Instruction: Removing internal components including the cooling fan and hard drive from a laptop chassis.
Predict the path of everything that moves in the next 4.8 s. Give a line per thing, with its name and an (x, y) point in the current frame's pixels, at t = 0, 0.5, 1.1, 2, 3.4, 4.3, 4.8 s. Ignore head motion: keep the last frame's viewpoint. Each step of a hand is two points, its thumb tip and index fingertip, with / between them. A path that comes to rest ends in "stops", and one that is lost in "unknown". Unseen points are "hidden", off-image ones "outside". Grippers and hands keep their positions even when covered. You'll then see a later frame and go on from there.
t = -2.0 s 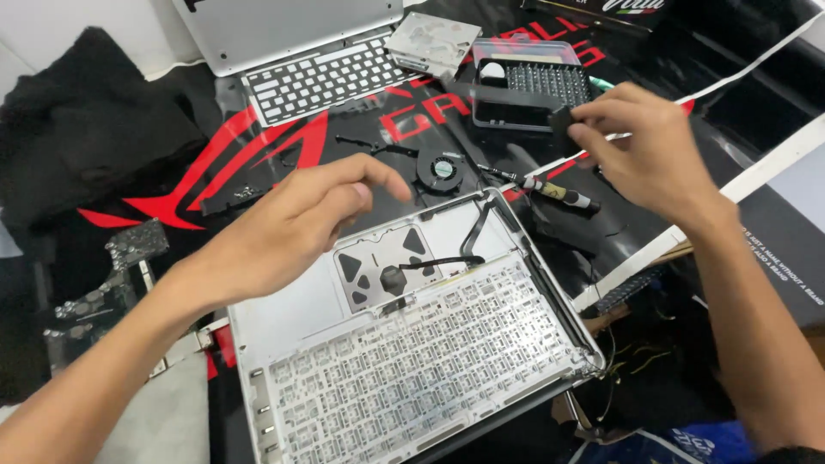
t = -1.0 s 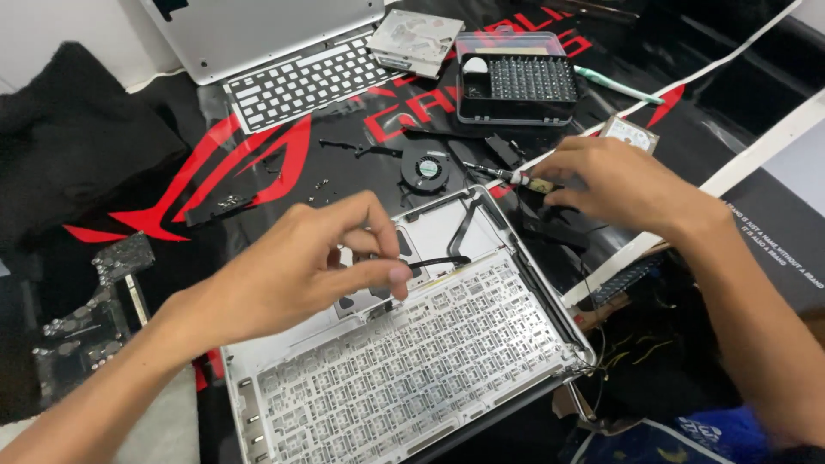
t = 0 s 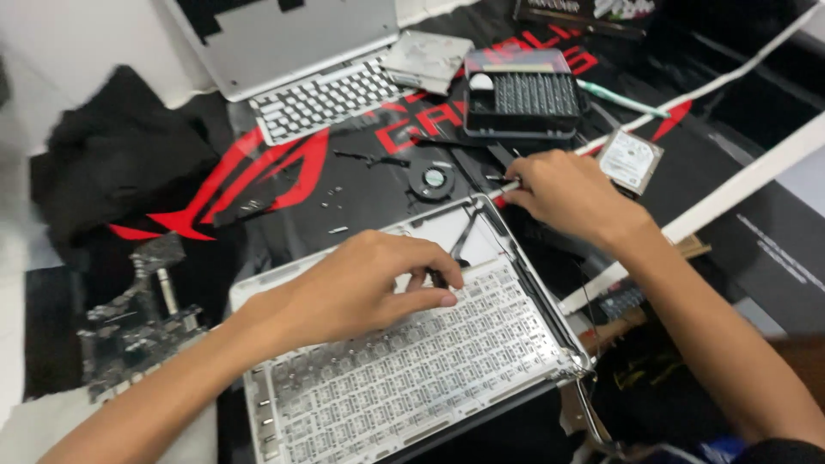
precision screwdriver with yellow band: (508, 180) (547, 182) stops
left hand: (454, 304)/(458, 293) (438, 283)/(454, 284) (442, 273)/(455, 276) (447, 285)/(453, 270) (470, 342)/(477, 305) (413, 273)/(422, 266) (395, 265)/(385, 276)
right hand: (509, 196)/(514, 180) (511, 173)/(503, 164) (549, 145)/(543, 125) (531, 176)/(517, 165) (458, 343)/(475, 326) (665, 241)/(680, 196) unknown

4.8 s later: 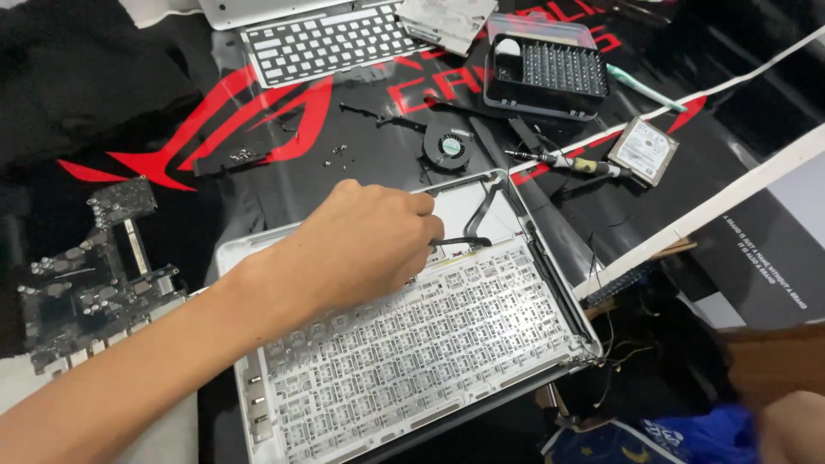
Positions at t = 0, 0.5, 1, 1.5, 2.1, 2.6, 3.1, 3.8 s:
left hand: (418, 239)/(402, 251) (431, 252)/(414, 261) (531, 224)/(541, 173) (569, 194)/(569, 180) (612, 153)/(589, 164) (591, 194)/(572, 166) (392, 128)/(390, 108) (237, 161)/(231, 122)

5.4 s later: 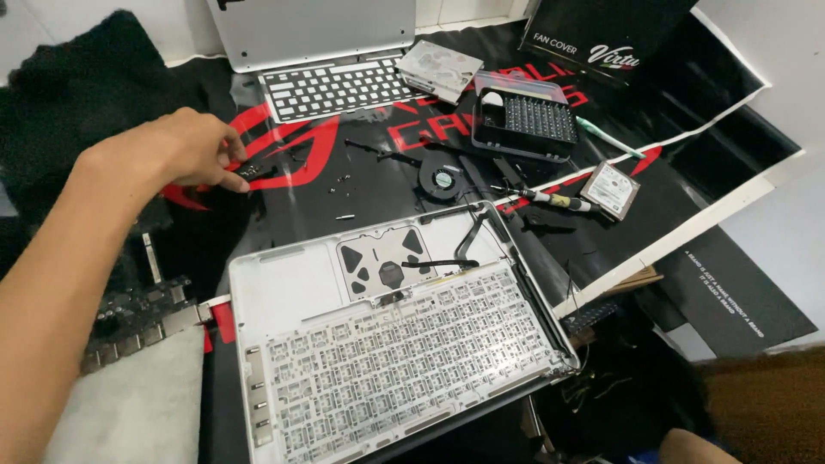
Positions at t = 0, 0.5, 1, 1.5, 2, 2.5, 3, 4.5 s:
silver optical drive: (440, 70) (440, 70) (440, 70) (440, 70) (440, 70) (432, 74) (430, 71) (431, 119)
left hand: (246, 190)/(235, 163) (244, 190)/(232, 163) (233, 198)/(216, 164) (213, 174)/(206, 142) (100, 93)/(97, 81) (92, 78)/(95, 69) (235, 84)/(237, 86) (383, 151)/(373, 143)

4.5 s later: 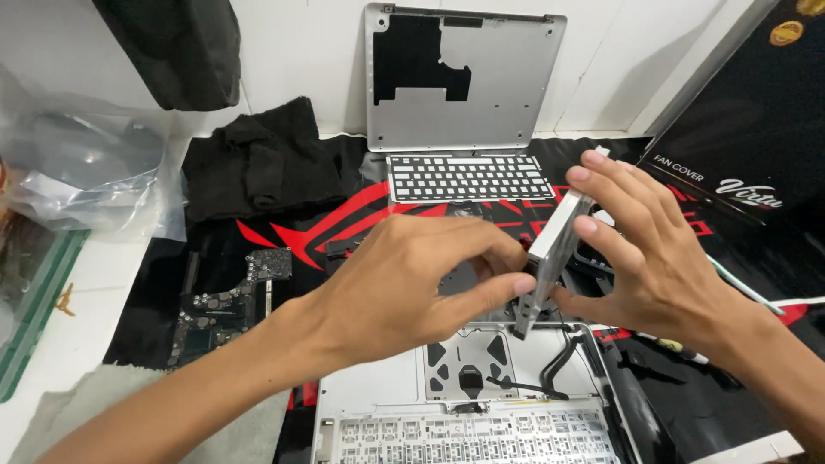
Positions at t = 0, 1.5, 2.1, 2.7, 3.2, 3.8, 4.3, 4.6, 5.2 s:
silver optical drive: (557, 245) (639, 368) (639, 361) (676, 261) outside outside outside outside outside
left hand: (526, 289)/(515, 275) outside/(616, 450) outside/(598, 444) (524, 299)/(504, 258) outside outside/(712, 463) outside outside outside
right hand: (540, 279)/(577, 220) (570, 386)/(713, 394) (579, 388)/(674, 417) (626, 317)/(700, 222) outside outside outside outside outside

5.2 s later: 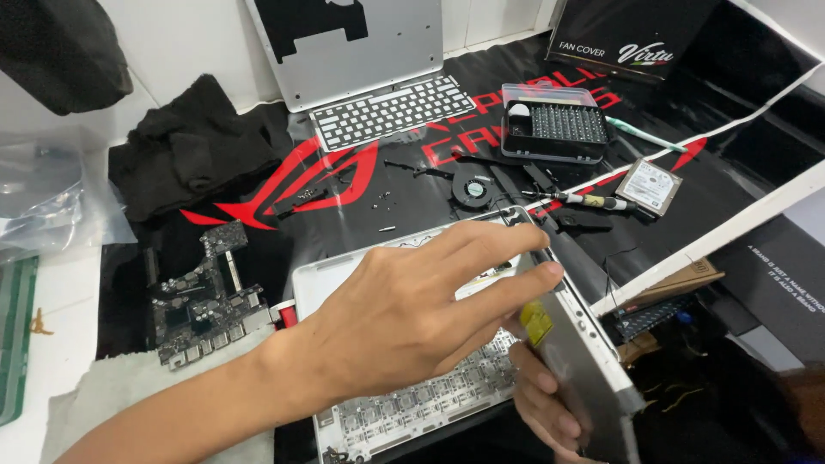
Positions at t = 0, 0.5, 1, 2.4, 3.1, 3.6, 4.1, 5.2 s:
silver optical drive: (580, 367) (556, 383) (536, 391) (528, 394) (560, 349) (562, 337) (545, 333) (561, 351)
left hand: (514, 294)/(549, 272) (523, 307)/(555, 303) (480, 432)/(540, 346) (419, 451)/(517, 429) (517, 300)/(533, 247) (525, 269)/(550, 321) (519, 263)/(588, 297) (539, 368)/(615, 296)
right hand: (603, 390)/(529, 331) (571, 360)/(523, 330) (571, 366)/(531, 323) (560, 368)/(535, 327) (610, 344)/(605, 306) (596, 368)/(619, 319) (567, 366)/(601, 321) (576, 364)/(595, 310)

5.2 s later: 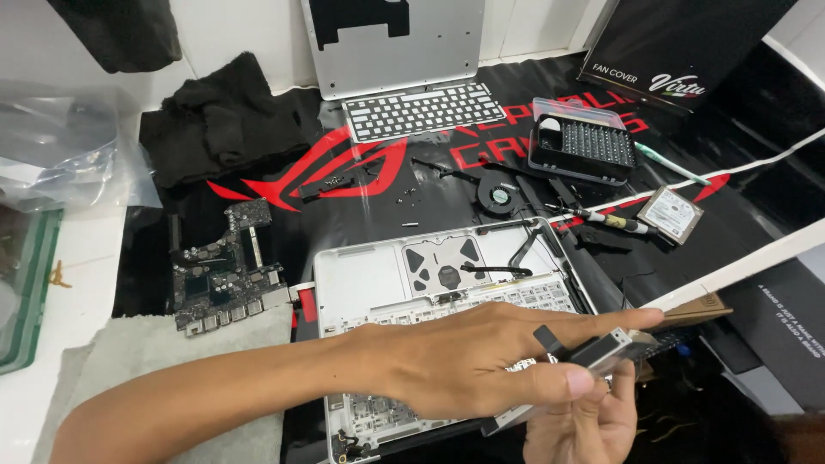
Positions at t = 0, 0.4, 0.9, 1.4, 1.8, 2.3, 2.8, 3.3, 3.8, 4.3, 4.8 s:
silver optical drive: (586, 365) (573, 365) (575, 356) (564, 369) (568, 384) (529, 392) (516, 391) (524, 362) (538, 370) (568, 355) (617, 362)
left hand: (584, 376)/(656, 316) (582, 337)/(644, 333) (578, 315)/(607, 360) (585, 326)/(641, 304) (585, 361)/(637, 297) (527, 341)/(562, 323) (472, 367)/(501, 349) (484, 346)/(515, 316) (515, 339)/(545, 323) (519, 335)/(558, 291) (560, 329)/(581, 276)
right hand: (594, 380)/(615, 330) (598, 378)/(615, 329) (593, 379)/(625, 338) (589, 369)/(600, 313) (562, 370)/(551, 344) (555, 369)/(537, 327) (564, 376)/(563, 330) (571, 372)/(576, 329) (579, 376)/(587, 334) (601, 382)/(621, 345) (648, 402)/(683, 383)

